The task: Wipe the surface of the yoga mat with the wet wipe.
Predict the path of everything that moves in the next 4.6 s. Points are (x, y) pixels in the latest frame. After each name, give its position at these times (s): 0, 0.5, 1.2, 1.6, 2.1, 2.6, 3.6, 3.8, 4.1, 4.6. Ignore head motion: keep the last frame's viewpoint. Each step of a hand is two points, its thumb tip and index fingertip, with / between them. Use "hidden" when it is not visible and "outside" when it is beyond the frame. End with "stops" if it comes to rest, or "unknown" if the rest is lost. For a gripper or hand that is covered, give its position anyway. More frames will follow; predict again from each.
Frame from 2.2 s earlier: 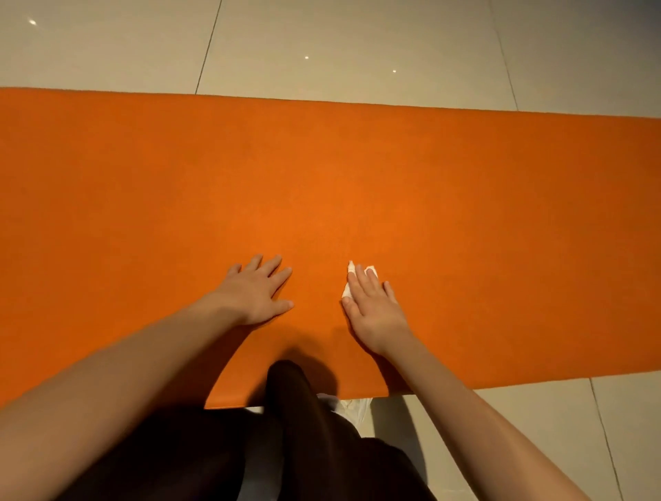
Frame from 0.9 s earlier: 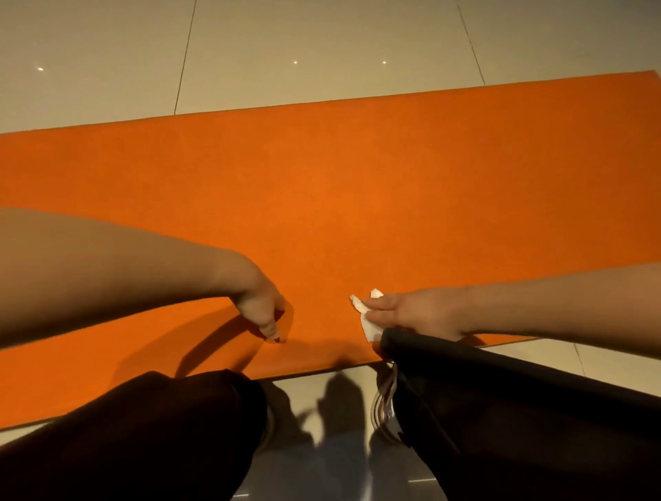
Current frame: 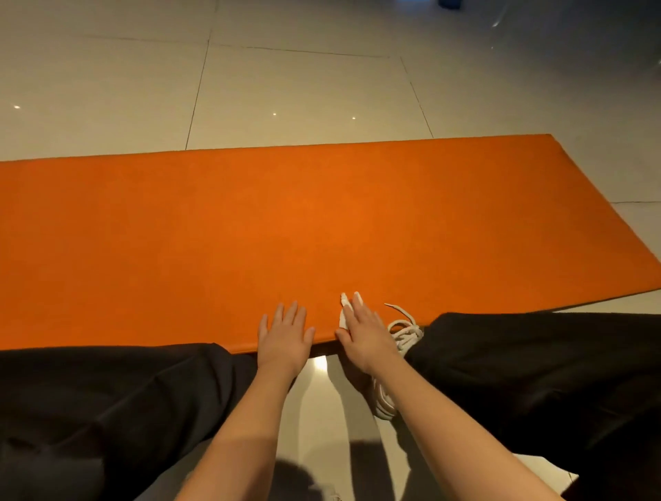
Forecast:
white wet wipe: (350, 311) (380, 313) (366, 306) (384, 300) (385, 307) (400, 300) (389, 286) (401, 274) (383, 273) (398, 262)
left hand: (312, 322)/(301, 300) (324, 308)/(309, 290) (331, 292)/(311, 276) (333, 292)/(313, 277) (343, 301)/(325, 286) (350, 305)/(330, 290) (356, 296)/(335, 279) (355, 296)/(334, 279) (356, 289)/(336, 272) (356, 290)/(335, 272)
right hand: (337, 324)/(348, 296) (369, 319)/(380, 294) (357, 313)/(363, 289) (368, 314)/(381, 287) (379, 320)/(380, 293) (391, 310)/(396, 287) (379, 296)/(385, 274) (393, 281)/(398, 262) (375, 282)/(381, 261) (385, 272)/(397, 253)

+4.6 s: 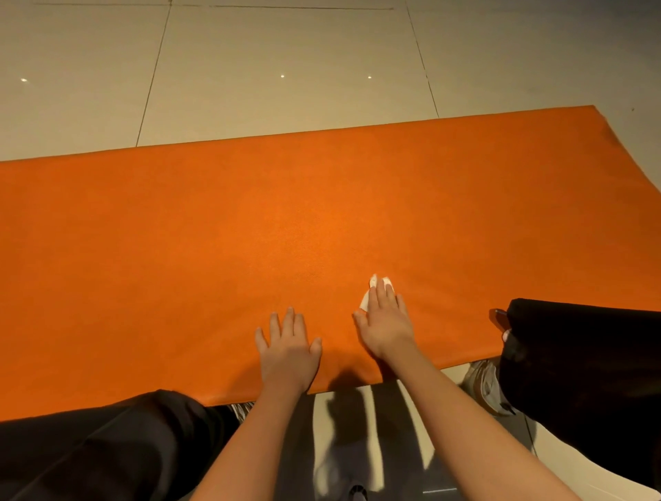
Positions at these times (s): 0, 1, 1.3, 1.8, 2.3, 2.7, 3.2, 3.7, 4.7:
white wet wipe: (376, 292) (337, 278) (351, 263) (341, 251) (341, 232) (342, 201) (335, 190) (337, 171) (365, 136)
left hand: (318, 333)/(296, 306) (315, 297)/(299, 276) (313, 287)/(298, 268) (314, 258)/(297, 243) (306, 229)/(290, 216) (304, 227)/(288, 216) (303, 224)/(287, 218) (308, 200)/(289, 189) (307, 196)/(287, 187)
right hand: (358, 306)/(377, 279) (331, 293)/(334, 264) (345, 278)/(349, 247) (335, 272)/(335, 253) (331, 247)/(334, 235) (331, 215)/(338, 199) (328, 205)/(334, 182) (329, 185)/(333, 165) (354, 145)/(365, 128)

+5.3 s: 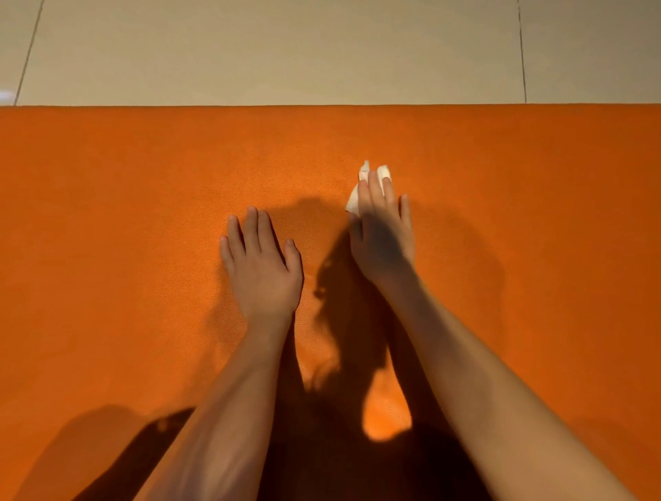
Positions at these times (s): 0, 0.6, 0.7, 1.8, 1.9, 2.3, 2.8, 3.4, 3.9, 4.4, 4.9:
white wet wipe: (369, 187) (403, 229) (375, 247) (393, 277) (393, 278) (395, 323) (388, 361) (398, 430) (398, 498) outside outside
left hand: (283, 239)/(255, 213) (284, 237)/(257, 213) (285, 238)/(257, 213) (323, 310)/(295, 278) (323, 307)/(296, 275) (323, 307)/(293, 270) (332, 396)/(311, 350) (326, 446)/(309, 393) (326, 447)/(309, 393) (325, 454)/(308, 401) (331, 477)/(310, 420)
right hand: (354, 213)/(366, 174) (389, 252)/(401, 222) (357, 272)/(369, 240) (372, 303)/(385, 271) (375, 308)/(379, 275) (384, 353)/(383, 314) (370, 386)/(381, 342) (375, 458)/(388, 404) outside/(391, 464) outside/(433, 483) outside

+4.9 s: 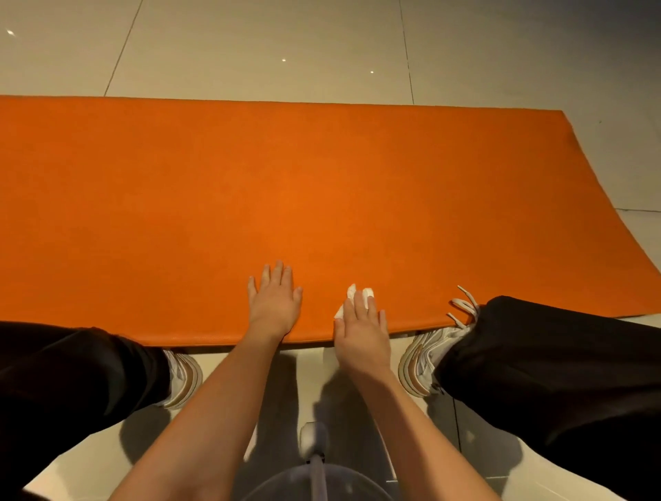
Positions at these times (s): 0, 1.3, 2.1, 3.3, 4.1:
white wet wipe: (354, 303) (396, 298) (398, 300) (410, 295) (404, 272)
left hand: (298, 283)/(286, 261) (335, 299)/(326, 276) (340, 293)/(328, 270) (343, 287)/(329, 263) (342, 268)/(328, 248)
right hand: (338, 314)/(348, 291) (384, 306)/(394, 285) (385, 308)/(396, 287) (396, 301)/(410, 280) (389, 279)/(406, 260)

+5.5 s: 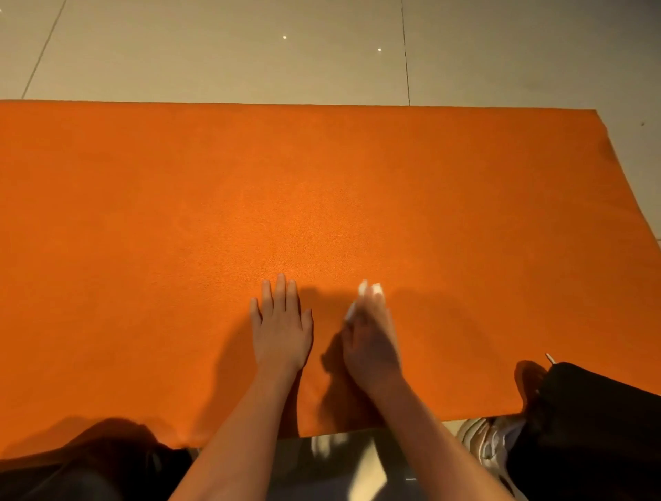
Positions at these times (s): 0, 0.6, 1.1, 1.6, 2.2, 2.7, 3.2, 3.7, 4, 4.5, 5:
white wet wipe: (364, 300) (352, 281) (355, 268) (354, 251) (382, 228) (378, 222) (380, 220) (373, 203) (368, 205) (364, 202) (359, 182)
left hand: (304, 302)/(288, 274) (306, 309)/(289, 289) (305, 287)/(289, 268) (302, 279)/(288, 267) (303, 257)/(288, 237) (305, 257)/(289, 237) (310, 223)/(295, 201) (312, 223)/(296, 203) (312, 223)/(295, 204) (311, 216)/(295, 197) (312, 215)/(295, 197)
right hand: (350, 317)/(366, 285) (335, 300)/(349, 266) (342, 284)/(352, 254) (350, 269)/(354, 237) (369, 244)/(380, 213) (368, 237)/(378, 206) (369, 234)/(379, 208) (365, 218)/(369, 192) (353, 219)/(361, 202) (350, 215)/(360, 194) (343, 199)/(357, 167)

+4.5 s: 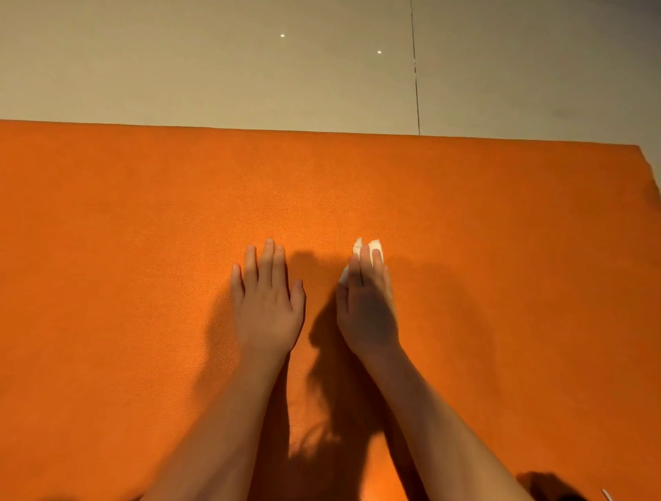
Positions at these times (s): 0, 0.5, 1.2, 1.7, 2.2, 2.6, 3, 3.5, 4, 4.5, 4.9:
white wet wipe: (362, 260) (356, 232) (388, 210) (351, 180) (346, 159) (356, 177) (369, 200) (403, 229) (408, 266) (405, 311) (419, 346)
left hand: (293, 278)/(274, 250) (295, 276)/(274, 249) (299, 265)/(275, 243) (298, 264)/(275, 238) (297, 264)/(274, 238) (296, 265)/(274, 239) (296, 265)/(274, 238) (299, 263)/(275, 234) (316, 293)/(292, 261) (320, 305)/(297, 270) (338, 344)/(311, 307)
right hand: (344, 279)/(356, 248) (335, 253)/(354, 212) (361, 227)/(389, 195) (330, 198)/(354, 163) (328, 177)/(343, 141) (342, 197)/(354, 161) (353, 219)/(366, 189) (386, 248)/(401, 216) (386, 282)/(404, 252) (377, 336)/(400, 293) (396, 381)/(410, 329)

